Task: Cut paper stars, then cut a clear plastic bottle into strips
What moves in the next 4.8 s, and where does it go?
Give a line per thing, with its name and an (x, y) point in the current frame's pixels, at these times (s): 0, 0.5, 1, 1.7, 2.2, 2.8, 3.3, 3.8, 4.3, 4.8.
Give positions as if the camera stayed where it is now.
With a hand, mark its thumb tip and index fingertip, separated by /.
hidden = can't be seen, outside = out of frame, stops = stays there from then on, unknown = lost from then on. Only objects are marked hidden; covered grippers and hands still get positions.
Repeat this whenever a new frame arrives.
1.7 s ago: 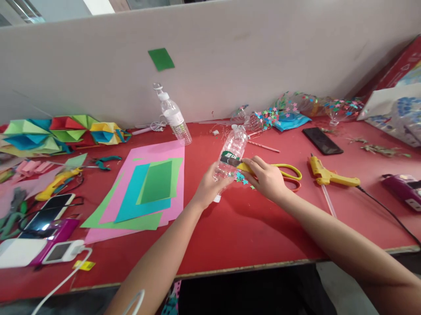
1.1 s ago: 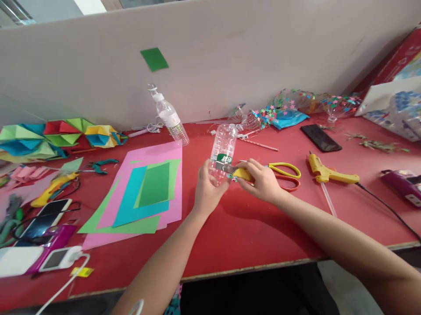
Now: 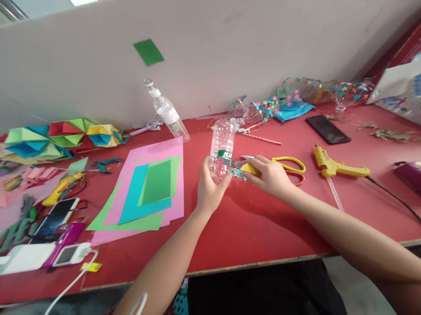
clear plastic bottle with white cap: (222, 151) (233, 155) (238, 158) (230, 160) (238, 167) (223, 167) (237, 170) (241, 185) (234, 176) (227, 174)
yellow utility knife: (248, 168) (266, 144) (252, 165) (275, 151) (263, 159) (281, 149) (260, 162) (268, 164) (263, 160) (257, 161)
green and clear bottle label: (224, 155) (233, 159) (238, 163) (254, 158) (240, 168) (274, 170) (241, 172) (264, 196) (236, 171) (234, 170)
left hand: (231, 174)/(213, 156) (235, 175)/(228, 161) (243, 184)/(225, 160) (224, 175)/(233, 171) (235, 179)/(236, 169) (209, 170)/(225, 169) (235, 182)/(234, 169) (240, 190)/(246, 185) (231, 179)/(235, 169) (220, 181)/(234, 171)
right hand: (244, 172)/(243, 166) (256, 152)/(258, 155) (241, 169)/(253, 169) (261, 149)/(266, 153) (245, 167)/(257, 167) (267, 159)/(277, 164) (242, 169)/(260, 169) (249, 175)/(258, 178) (251, 162)/(259, 166) (246, 168)/(254, 165)

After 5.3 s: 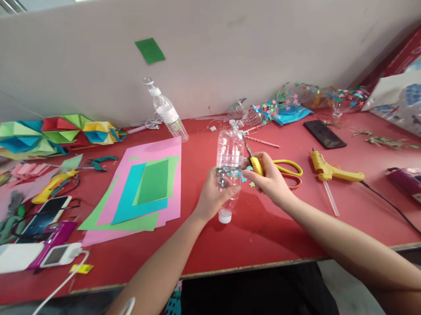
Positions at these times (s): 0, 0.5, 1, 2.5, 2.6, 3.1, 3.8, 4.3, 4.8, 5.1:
clear plastic bottle with white cap: (229, 171) (234, 168) (221, 155) (238, 166) (239, 167) (240, 167) (243, 168) (210, 151) (228, 171) (221, 167)
yellow utility knife: (255, 164) (258, 162) (243, 177) (249, 172) (248, 175) (246, 175) (248, 177) (239, 206) (249, 203) (249, 203)
green and clear bottle label: (227, 173) (234, 167) (223, 168) (232, 166) (231, 170) (229, 170) (232, 172) (210, 153) (235, 168) (231, 172)
left hand: (236, 185)/(226, 171) (242, 190)/(236, 167) (229, 179)/(211, 155) (236, 191)/(227, 171) (235, 191)/(228, 173) (228, 187)/(228, 169) (230, 189)/(230, 167) (216, 170)/(202, 154) (206, 164)/(217, 166) (238, 186)/(235, 165)
right hand: (242, 171)/(248, 164) (245, 162)/(253, 168) (244, 182)/(236, 172) (243, 174)/(243, 170) (245, 176)/(244, 175) (247, 176)/(244, 176) (245, 176)/(244, 176) (236, 202)/(238, 196) (248, 169)/(247, 153) (231, 187)/(239, 168)

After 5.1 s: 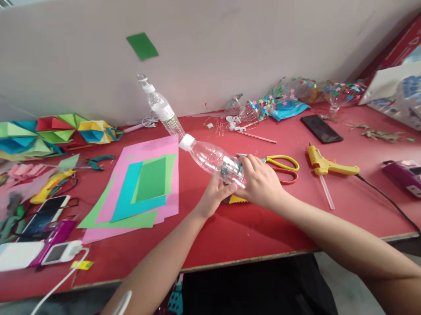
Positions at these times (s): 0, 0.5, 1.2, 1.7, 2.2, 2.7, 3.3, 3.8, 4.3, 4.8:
clear plastic bottle with white cap: (218, 164) (220, 166) (226, 153) (222, 157) (221, 160) (211, 162) (212, 163) (219, 168) (214, 164) (194, 156)
green and clear bottle label: (227, 168) (224, 171) (229, 166) (235, 163) (237, 163) (232, 164) (231, 170) (229, 170) (228, 173) (236, 195)
left hand: (234, 182)/(231, 161) (231, 188)/(225, 163) (238, 185)/(227, 165) (222, 180)/(230, 164) (215, 175)/(222, 157) (212, 177)/(224, 160) (209, 179)/(226, 158) (214, 183)/(232, 166) (211, 168)/(224, 165) (193, 155)/(199, 156)
right hand: (228, 183)/(236, 164) (234, 179)/(245, 183) (242, 171)/(254, 183) (255, 161)/(265, 169) (254, 159)/(262, 170) (245, 159)/(250, 165) (240, 177)/(236, 179) (234, 180)/(233, 184) (235, 180)/(241, 189) (248, 199)/(258, 204)

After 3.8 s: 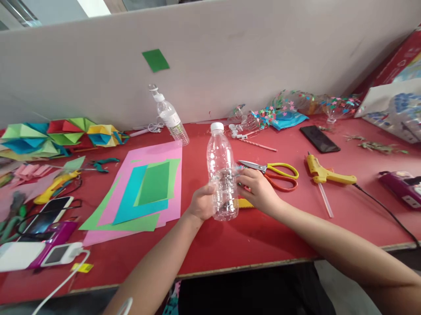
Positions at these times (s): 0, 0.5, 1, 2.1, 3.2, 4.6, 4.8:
clear plastic bottle with white cap: (222, 173) (218, 169) (199, 161) (225, 197) (271, 165) (213, 191) (198, 191)
green and clear bottle label: (232, 176) (230, 178) (239, 199) hidden hidden hidden hidden
left hand: (218, 188)/(235, 172) (215, 173)/(227, 171) (198, 161)/(204, 161) (214, 187)/(236, 194) (198, 190)/(194, 205) (214, 213)/(202, 196) (202, 204)/(190, 194)
right hand: (237, 185)/(235, 189) (237, 185)/(243, 194) (250, 203)/(259, 209) (253, 184)/(249, 181) (294, 159)/(287, 157) (249, 193)/(250, 184) (250, 202)/(251, 198)

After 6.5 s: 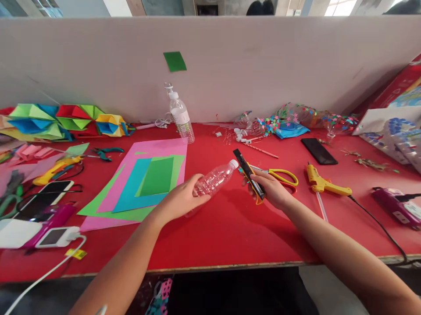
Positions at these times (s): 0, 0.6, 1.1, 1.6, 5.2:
clear plastic bottle with white cap: (212, 183) (211, 186) (213, 185) (215, 184) (218, 175)
yellow utility knife: (250, 178) (241, 182) (234, 201) (229, 205) (222, 193)
right hand: (250, 175)/(245, 177) (241, 190)/(247, 197) (236, 207)/(231, 203) (237, 209)/(231, 204) (236, 197)/(234, 203)

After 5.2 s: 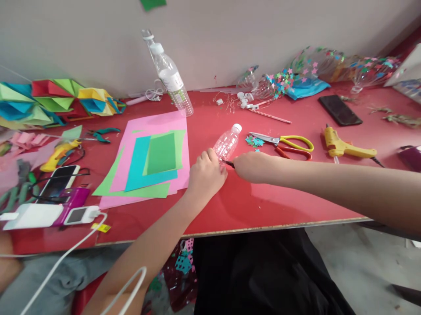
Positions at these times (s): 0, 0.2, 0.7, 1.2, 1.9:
clear plastic bottle with white cap: (224, 147) (221, 147) (212, 148) (211, 146) (205, 145)
yellow utility knife: (232, 164) (231, 164) hidden hidden (227, 155)
left hand: (220, 165)/(213, 158) (218, 168)/(211, 156) (211, 161)/(204, 154) (205, 156)/(200, 155) (207, 161)/(197, 153)

